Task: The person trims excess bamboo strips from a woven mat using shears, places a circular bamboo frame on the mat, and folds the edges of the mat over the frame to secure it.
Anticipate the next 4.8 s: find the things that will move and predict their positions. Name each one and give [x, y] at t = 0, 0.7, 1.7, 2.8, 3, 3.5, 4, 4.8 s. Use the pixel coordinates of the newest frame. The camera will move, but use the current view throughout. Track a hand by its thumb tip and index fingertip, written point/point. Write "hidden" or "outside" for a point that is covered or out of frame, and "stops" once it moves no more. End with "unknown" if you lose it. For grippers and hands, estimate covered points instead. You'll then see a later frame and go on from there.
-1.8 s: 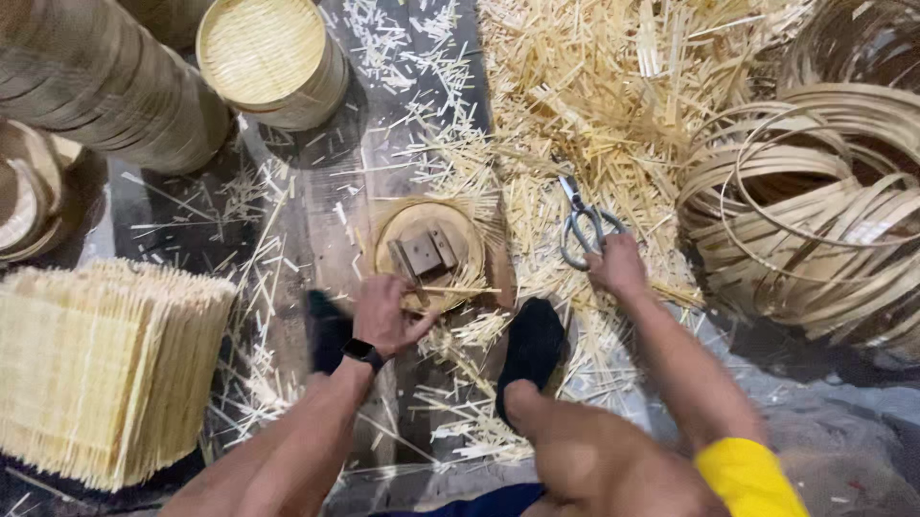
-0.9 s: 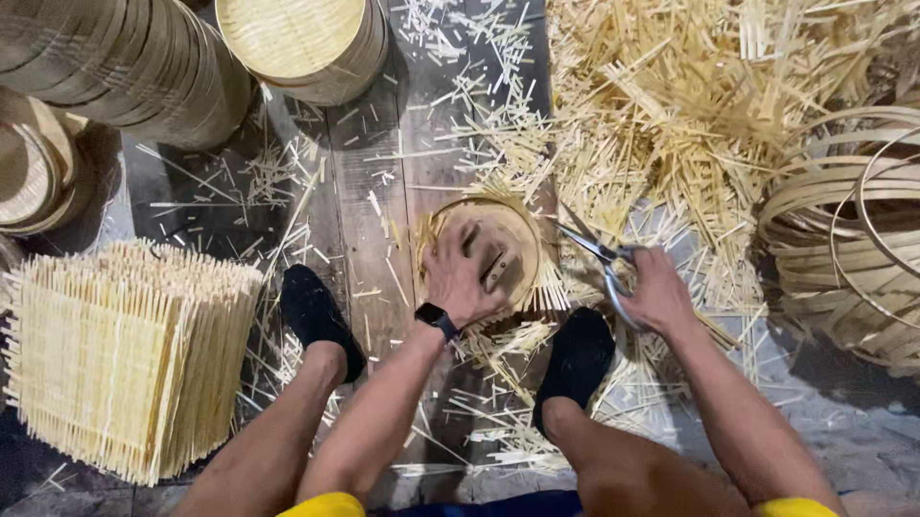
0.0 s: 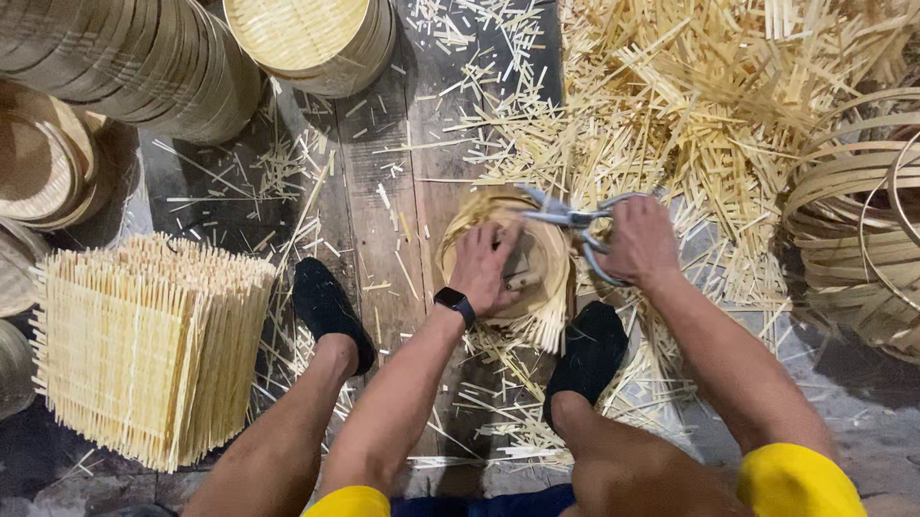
large metal shears: [584, 223] [594, 224] [568, 220] [567, 229] [579, 234] [589, 229] [657, 215] [612, 239]
round wooden mold with stand: [510, 258] [513, 258] [509, 265] [506, 271] [506, 274] [508, 275] [510, 281] [523, 276]
round woven bamboo tray: [506, 258] [509, 261] [505, 267] [505, 272] [505, 276] [508, 277] [510, 281] [523, 276]
left hand: [521, 297]/[520, 217] [522, 286]/[504, 212] [531, 285]/[474, 226] [515, 288]/[480, 229] [513, 295]/[490, 229] [505, 302]/[521, 235] [514, 307]/[530, 253] [528, 322]/[527, 247]
right hand: [594, 239]/[622, 218] [606, 239]/[632, 221] [585, 238]/[609, 220] [585, 247]/[613, 224] [604, 240]/[618, 235] [598, 239]/[625, 224] [636, 218]/[652, 237] [621, 261]/[652, 257]

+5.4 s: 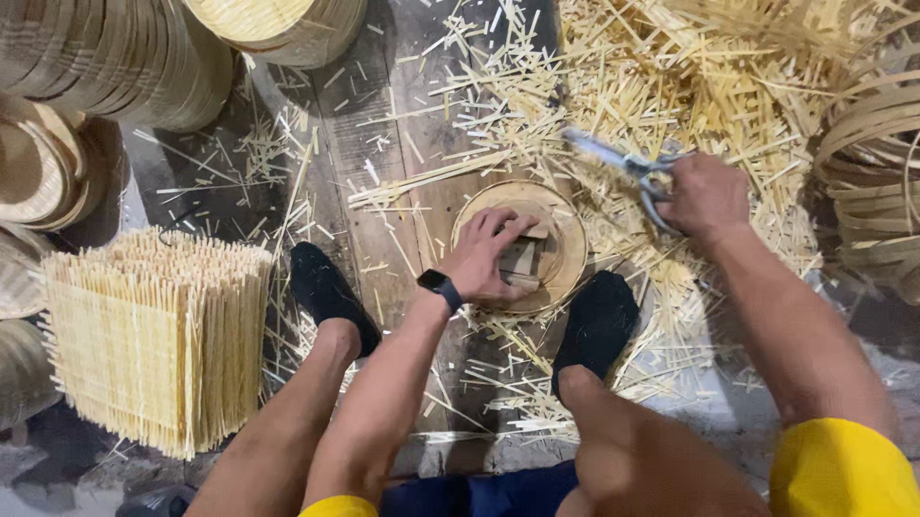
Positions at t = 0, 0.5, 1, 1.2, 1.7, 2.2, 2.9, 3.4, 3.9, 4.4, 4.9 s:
large metal shears: [635, 168] [685, 160] stops
round wooden mold with stand: [520, 247] [515, 257] [517, 252] [519, 255] [519, 248] [517, 244] [542, 227] [559, 237] [630, 249] [639, 247] [676, 241]
round woven bamboo tray: [520, 247] [518, 257] [518, 252] [519, 255] [521, 250] [517, 244] [530, 200] [496, 222] [497, 213] [484, 130] outside
left hand: [519, 293]/[528, 223] [517, 189]/[505, 184] [459, 222]/[451, 226] [467, 236]/[459, 232] [485, 281]/[491, 267] [493, 288]/[492, 273] [512, 211]/[506, 173] [452, 189]/[455, 202] [454, 262]/[439, 239] [438, 205]/[455, 186] [307, 15]/[321, 2]
right hand: [651, 194]/[686, 197] [569, 231]/[576, 233] [580, 251]/[587, 247] [585, 250]/[590, 252] [571, 262]/[570, 272] [573, 254]/[571, 259] [534, 260]/[585, 210] [563, 260]/[589, 210] [666, 276]/[655, 238] [678, 275]/[673, 238] [713, 271]/[717, 244]

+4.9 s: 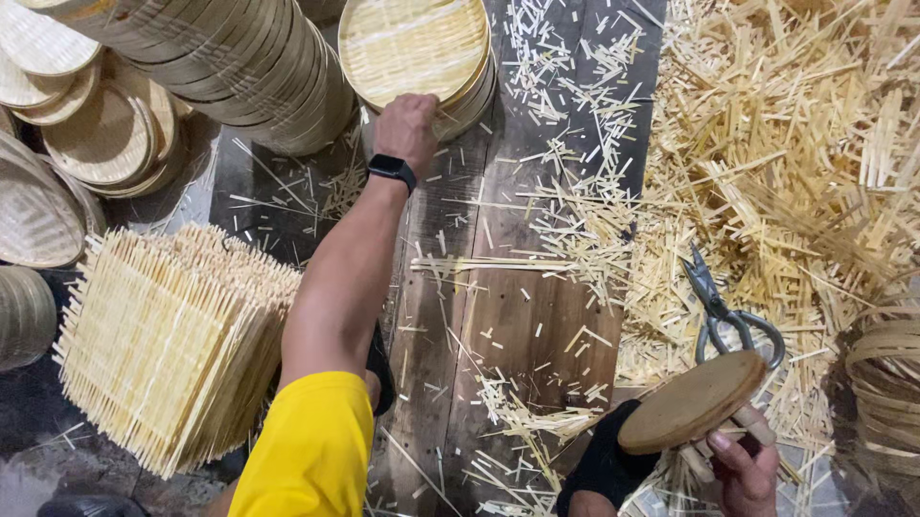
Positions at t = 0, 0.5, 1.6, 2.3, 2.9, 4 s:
round wooden mold with stand: [694, 404] [603, 380] [481, 344] stops
round woven bamboo tray: [414, 43] [407, 51] [369, 55] [369, 59] [377, 59] [344, 81]
left hand: [417, 110]/[432, 103] [510, 274]/[506, 271] [312, 62]/[316, 74] [299, 63]/[322, 70] [302, 56]/[330, 67] [195, 364]/[158, 352]
right hand: [718, 437]/[722, 409] [659, 400]/[626, 365] [437, 37]/[458, 46] [435, 45]/[441, 51] [439, 41]/[440, 47] [657, 494]/[643, 482]

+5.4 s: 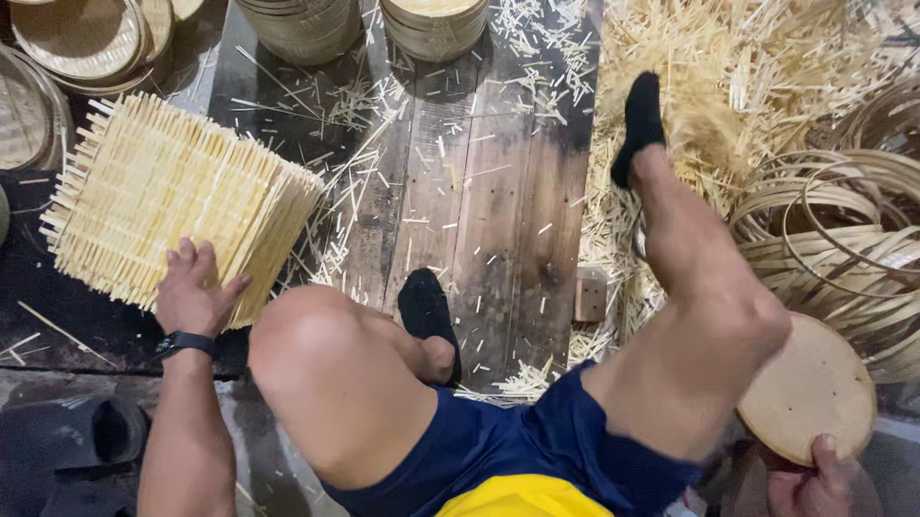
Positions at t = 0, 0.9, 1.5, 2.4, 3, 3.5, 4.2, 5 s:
round wooden mold with stand: [808, 391] [499, 209] [509, 233] hidden hidden hidden hidden hidden
square woven bamboo mat: [155, 205] [112, 233] [506, 167] [509, 203] [498, 216] [518, 213] stops
thin bamboo hoop: hidden hidden hidden hidden [846, 203] [891, 185] [603, 241] [563, 136]
left hand: [249, 281]/[205, 243] [150, 283]/[134, 261] [468, 218]/[504, 195] [458, 205]/[448, 201] [449, 218]/[442, 214] [449, 169]/[423, 148] [561, 106]/[579, 153] [466, 105]/[488, 118]
right hand: [823, 434]/[823, 399] [540, 243]/[531, 238] [604, 223]/[577, 220] [556, 212]/[565, 212] [596, 217]/[610, 212] [830, 223]/[836, 225] [598, 139]/[624, 138] [674, 118]/[636, 139]

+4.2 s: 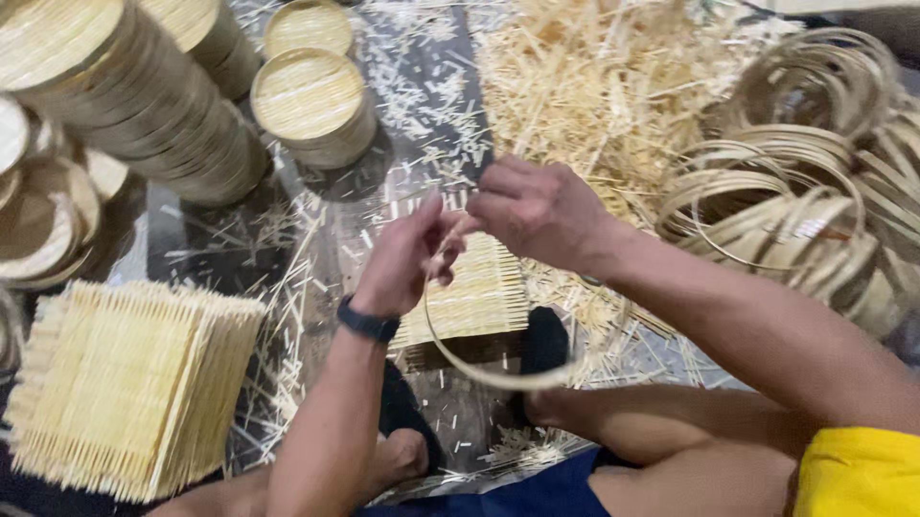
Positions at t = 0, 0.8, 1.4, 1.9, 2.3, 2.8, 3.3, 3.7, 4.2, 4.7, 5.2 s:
square woven bamboo mat: [463, 280] [463, 280] [463, 280] [463, 280] [463, 280] [463, 280] [463, 280] [473, 250] [466, 256] [469, 272] [473, 255]
thin bamboo hoop: [503, 304] [460, 207] [464, 255] [463, 291] [467, 280] [467, 278] [471, 283] [472, 264] [467, 261] [468, 279] [467, 273]
left hand: [427, 193]/[461, 227] [361, 200]/[385, 206] [397, 231]/[392, 247] [409, 289]/[403, 285] [412, 283]/[408, 283] [417, 281]/[412, 282] [421, 282]/[415, 283] [462, 219]/[462, 213] [459, 220]/[461, 220] [468, 230]/[455, 232] [443, 314]/[457, 291]
right hand: [464, 216]/[487, 211] [546, 176]/[523, 198] [524, 219]/[526, 241] [512, 276]/[517, 268] [517, 267]/[522, 265] [517, 266]/[523, 262] [519, 269]/[525, 266] [442, 324]/[442, 278] [463, 219]/[478, 206] [505, 211]/[497, 235] [622, 284]/[635, 284]

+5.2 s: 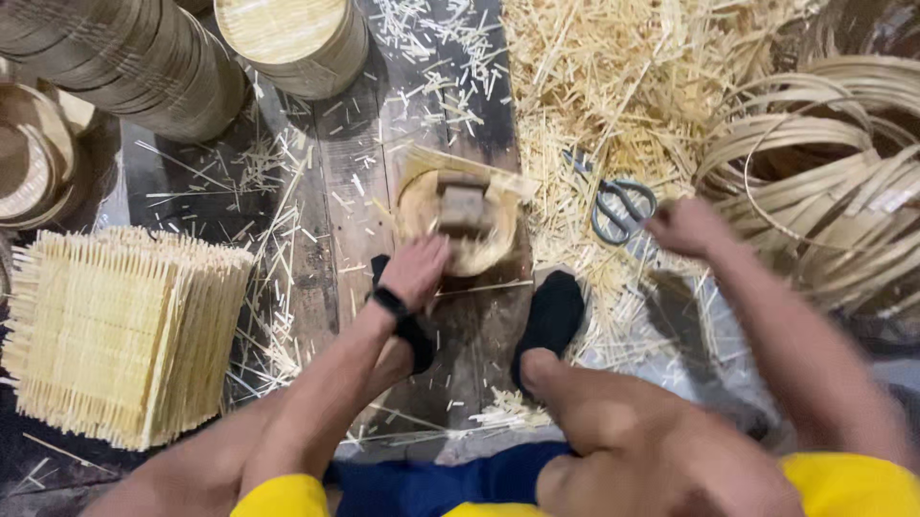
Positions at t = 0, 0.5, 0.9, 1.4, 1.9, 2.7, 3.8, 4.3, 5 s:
large metal shears: [611, 198] [610, 214] [616, 276] [550, 214] [554, 202] [553, 202] [550, 207] stops
round wooden mold with stand: [459, 218] [456, 215] [476, 224] [473, 220] [480, 219] [485, 225] [482, 226] [478, 230] [473, 232]
square woven bamboo mat: [463, 201] [455, 211] [474, 225] [471, 225] [478, 225] [482, 230] [479, 232] [475, 235] [473, 237]
thin bamboo hoop: [457, 221] [454, 216] [475, 225] [471, 223] [479, 221] [484, 225] [480, 226] [477, 230] [473, 232]
left hand: [432, 268]/[446, 243] [481, 218]/[445, 175] [487, 241]/[496, 193] [507, 217]/[468, 186] [512, 243]/[499, 196] [518, 230]/[458, 194] [507, 252]/[483, 182] [507, 219]/[451, 200] [499, 259]/[497, 214]
right hand: [642, 226]/[658, 224] [607, 238]/[609, 226] [602, 285]/[625, 287] [568, 226]/[584, 219] [561, 218]/[593, 207] [571, 207]/[589, 199] [582, 213]/[585, 206] [556, 228]/[590, 205] [563, 220]/[583, 212]

